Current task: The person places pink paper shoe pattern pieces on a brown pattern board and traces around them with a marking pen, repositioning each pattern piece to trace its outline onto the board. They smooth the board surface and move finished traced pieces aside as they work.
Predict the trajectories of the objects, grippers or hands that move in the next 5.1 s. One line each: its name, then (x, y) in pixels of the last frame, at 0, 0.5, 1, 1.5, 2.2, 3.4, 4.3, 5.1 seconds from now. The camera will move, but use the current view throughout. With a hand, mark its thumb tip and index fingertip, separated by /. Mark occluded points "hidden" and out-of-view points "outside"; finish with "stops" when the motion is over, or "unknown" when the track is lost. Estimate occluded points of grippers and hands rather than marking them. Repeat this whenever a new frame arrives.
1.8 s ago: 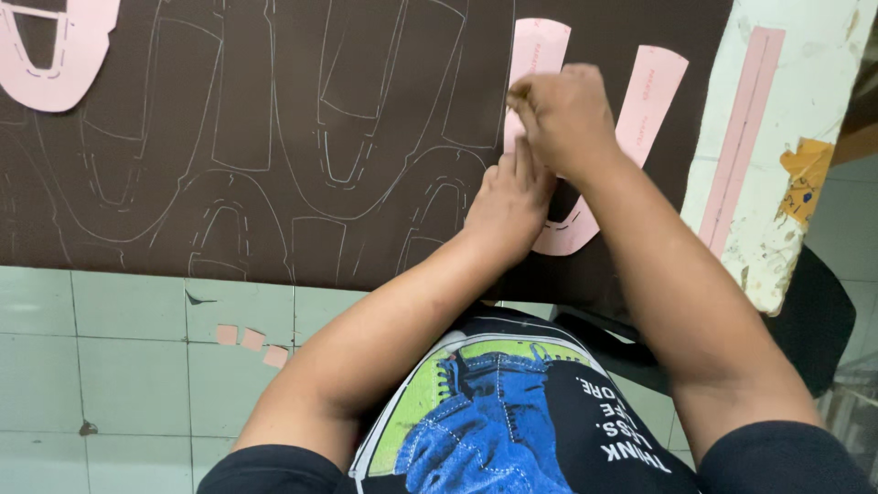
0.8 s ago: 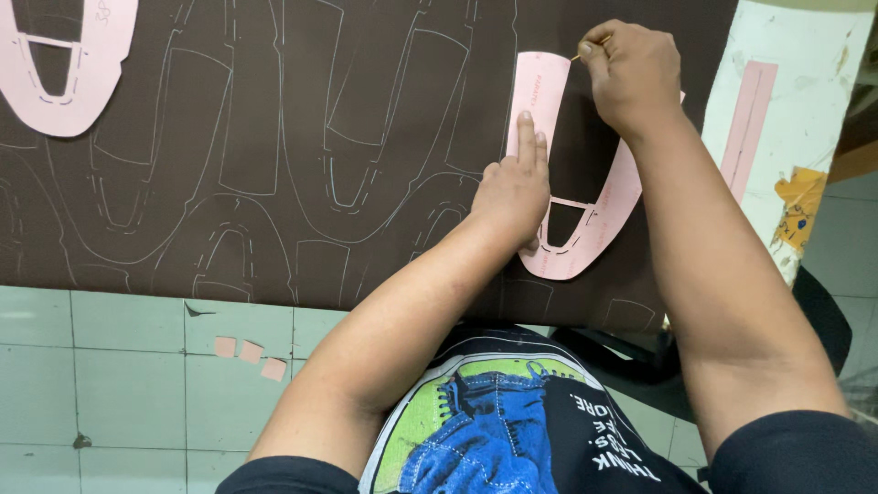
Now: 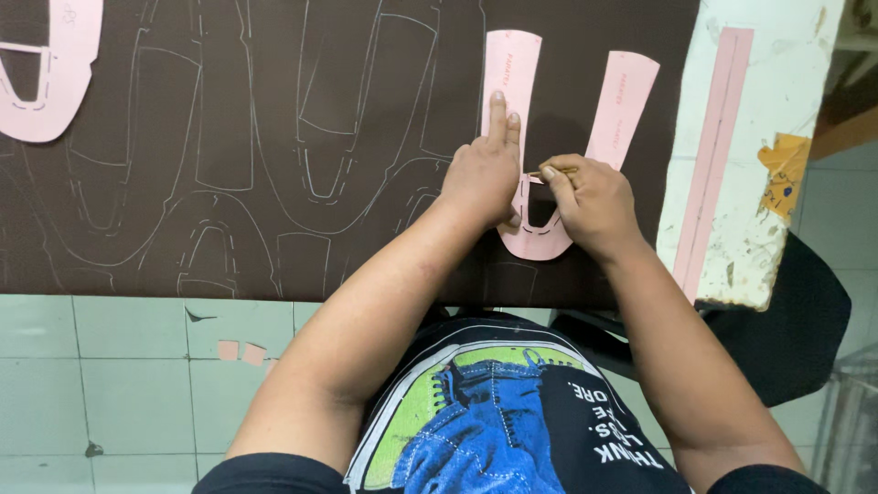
thin gold marking pen: (553, 172) (555, 177) (559, 225) (599, 175) (599, 156) (668, 69) (522, 254) (553, 204)
left hand: (504, 229)/(509, 113) (504, 225)/(506, 109) (503, 224)/(499, 112) (502, 215)/(506, 117) (502, 212)/(512, 115) (530, 239)/(574, 155) (524, 212)/(536, 120) (494, 209)/(517, 120)
right hand: (549, 171)/(548, 168) (551, 181)/(549, 176) (553, 228)/(554, 227) (589, 174)/(585, 172) (595, 153)/(596, 153) (666, 62)/(661, 61) (515, 259)/(521, 252) (553, 209)/(549, 197)

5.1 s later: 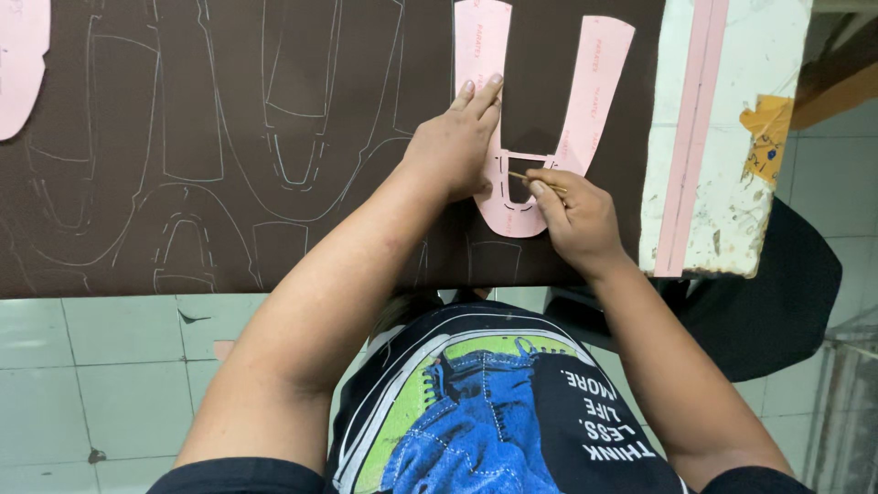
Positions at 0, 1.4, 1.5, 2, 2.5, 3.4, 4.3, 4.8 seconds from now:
thin gold marking pen: (538, 182) (532, 216) (534, 212) (548, 215) (560, 200) (588, 169) (505, 164) (617, 195)
left hand: (479, 192)/(497, 99) (498, 199)/(495, 107) (497, 198)/(494, 108) (497, 200)/(494, 112) (496, 200)/(493, 112) (496, 203)/(493, 116) (494, 201)/(497, 105) (458, 198)/(460, 146)
right hand: (538, 187)/(533, 176) (523, 218)/(524, 212) (531, 217)/(529, 214) (539, 217)/(538, 213) (553, 202)/(553, 200) (580, 167)/(577, 165) (511, 166)/(508, 159) (604, 197)/(592, 192)

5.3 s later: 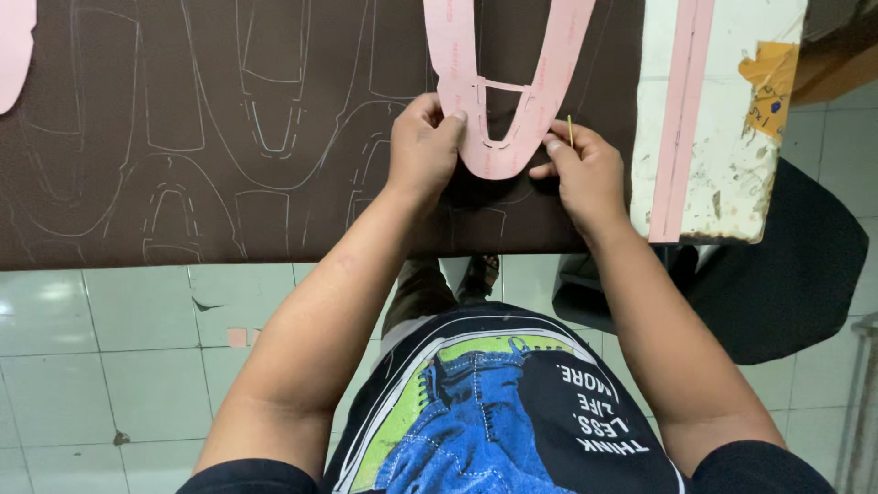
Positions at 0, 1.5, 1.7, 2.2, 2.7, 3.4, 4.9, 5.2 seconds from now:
pink U-shaped shoe pattern: (505, 86) (340, 93) (331, 93) (279, 155) (183, 231) (191, 212) (188, 202) (183, 196)
thin gold marking pen: (571, 133) (560, 196) (568, 200) (471, 212) (505, 129) outside (393, 185) (390, 195)
left hand: (459, 107)/(453, 94) (322, 135)/(294, 138) (310, 130)/(288, 133) (262, 190)/(268, 188) (168, 272)/(187, 276) (176, 251)/(190, 252) (173, 244)/(184, 248) (170, 241)/(182, 244)
right hand: (553, 143)/(550, 128) (524, 200)/(530, 198) (537, 209)/(540, 206) (465, 229)/(454, 213) (483, 123)/(475, 121) outside (374, 191)/(373, 184) (372, 201)/(374, 194)

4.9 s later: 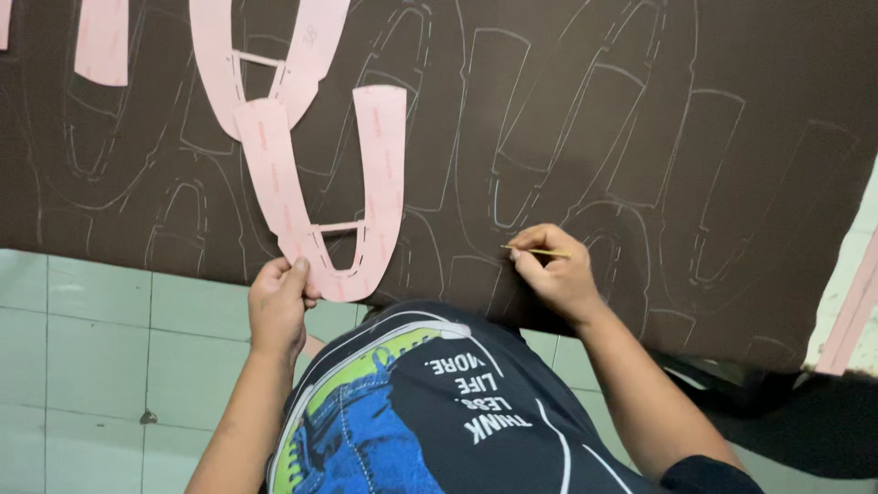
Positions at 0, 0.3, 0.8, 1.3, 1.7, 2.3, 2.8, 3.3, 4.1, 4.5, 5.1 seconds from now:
pink U-shaped shoe pattern: (338, 226) (341, 222) (339, 222) (288, 224) (298, 231) (303, 233) (253, 205) (156, 131) (184, 142) (178, 151) (177, 165)
pink U-shaped shoe pattern: (259, 60) (259, 60) (259, 60) (259, 60) (259, 60) (259, 60) (259, 60) (259, 60) (259, 60) (259, 60) (225, 77)
thin gold marking pen: (540, 251) (533, 259) (540, 259) (466, 109) outside outside (501, 89) (398, 270) (407, 288) hidden hidden
left hand: (302, 259)/(306, 262) (303, 256)/(308, 259) (302, 260)/(306, 264) (267, 268)/(273, 274) (276, 275)/(284, 278) (280, 278)/(289, 281) (244, 255)/(249, 261) (123, 174)/(131, 181) (141, 180)/(154, 187) (142, 191)/(149, 193) (135, 204)/(162, 193)
right hand: (519, 252)/(520, 245) (514, 260)/(517, 255) (519, 262)/(519, 259) (456, 115)/(453, 106) outside outside (472, 89)/(477, 89) (377, 265)/(384, 263) (390, 277)/(392, 277) (422, 158)/(424, 146) (362, 98)/(372, 102)

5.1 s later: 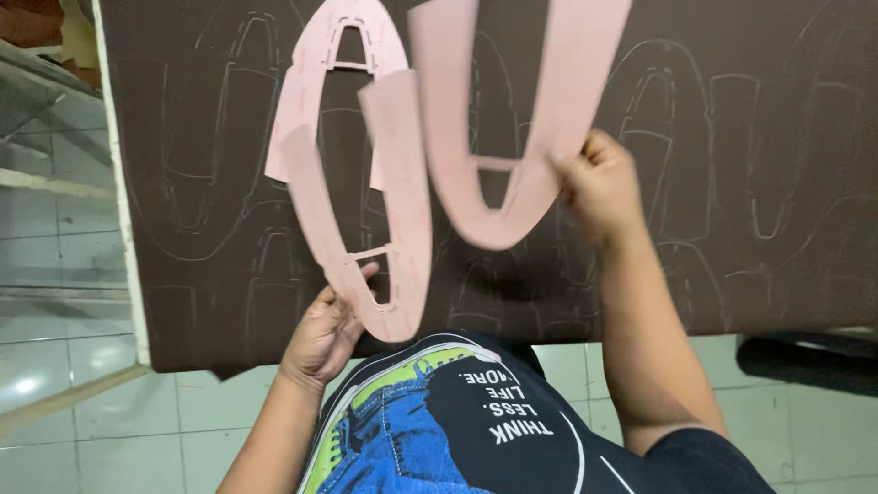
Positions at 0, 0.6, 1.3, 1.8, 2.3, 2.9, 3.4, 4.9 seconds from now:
pink U-shaped shoe pattern: (368, 252) (217, 279) (186, 300) (209, 264) (198, 258) (213, 275) (220, 292) (221, 241)
pink U-shaped shoe pattern: (494, 163) (275, 276) (257, 300) (277, 289) (257, 280) (281, 294) (296, 316) (297, 263)
thin gold marking pen: hidden hidden (382, 268) (481, 182) (635, 207) (560, 133) (513, 47) (469, 304)
left hand: (341, 297)/(356, 281) (241, 326)/(247, 303) (220, 337)/(245, 315) (221, 316)/(239, 286) (201, 294)/(219, 275) (213, 323)/(226, 297) (221, 339)/(234, 317) (219, 295)/(230, 272)
right hand: (556, 157)/(560, 158) (506, 128)/(506, 111) (383, 289)/(370, 262) (469, 195)/(481, 158) (615, 212)/(639, 196) (549, 130)/(546, 126) (499, 50)/(502, 45) (448, 301)/(452, 296)

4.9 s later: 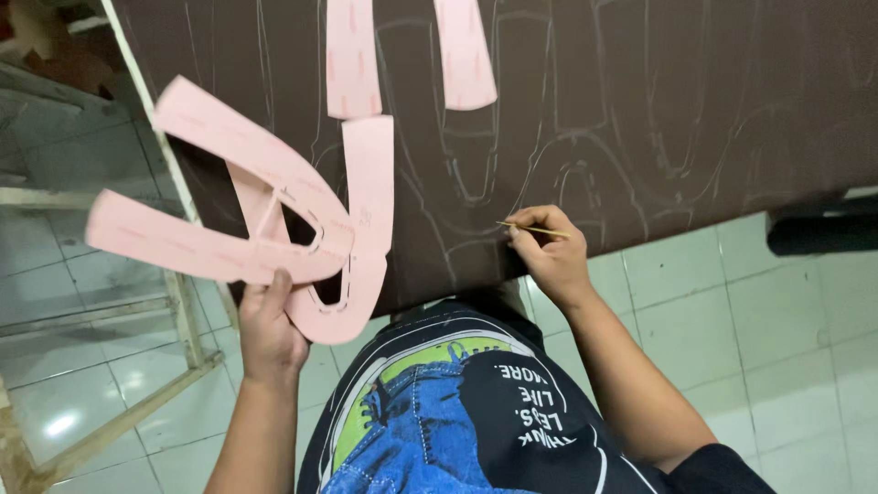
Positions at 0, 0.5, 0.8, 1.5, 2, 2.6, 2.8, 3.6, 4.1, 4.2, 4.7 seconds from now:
pink U-shaped shoe pattern: (268, 215) (274, 207) (274, 208) (273, 212) (294, 209) (316, 230) (322, 241) (327, 253) (201, 405) (210, 398) (270, 381)
pink U-shaped shoe pattern: (359, 220) (363, 223) (362, 223) (359, 226) (375, 219) (386, 233) (395, 237) (404, 245) (247, 351) (258, 344) (312, 333)
pink U-shaped shoe pattern: (409, 48) (409, 48) (409, 48) outside (643, 21) (643, 28) stops
thin gold marking pen: (538, 229) (527, 232) (526, 232) (483, 70) (451, 32) outside outside outside (363, 155) (352, 184) (344, 175)
left hand: (282, 272)/(284, 247) (285, 261)/(290, 246) (283, 263)/(288, 247) (284, 267)/(286, 249) (298, 260)/(304, 245) (323, 278)/(323, 269) (327, 288)/(330, 281) (330, 304)/(333, 290) (236, 447)/(213, 416) (240, 442)/(223, 411) (291, 430)/(280, 398)
right hand: (515, 231)/(518, 224) (505, 230)/(507, 225) (508, 231)/(506, 225) (451, 95)/(501, 65) (670, 126)/(717, 112) outside outside outside (361, 166)/(354, 159) (345, 201)/(342, 193) (334, 191)/(333, 185)

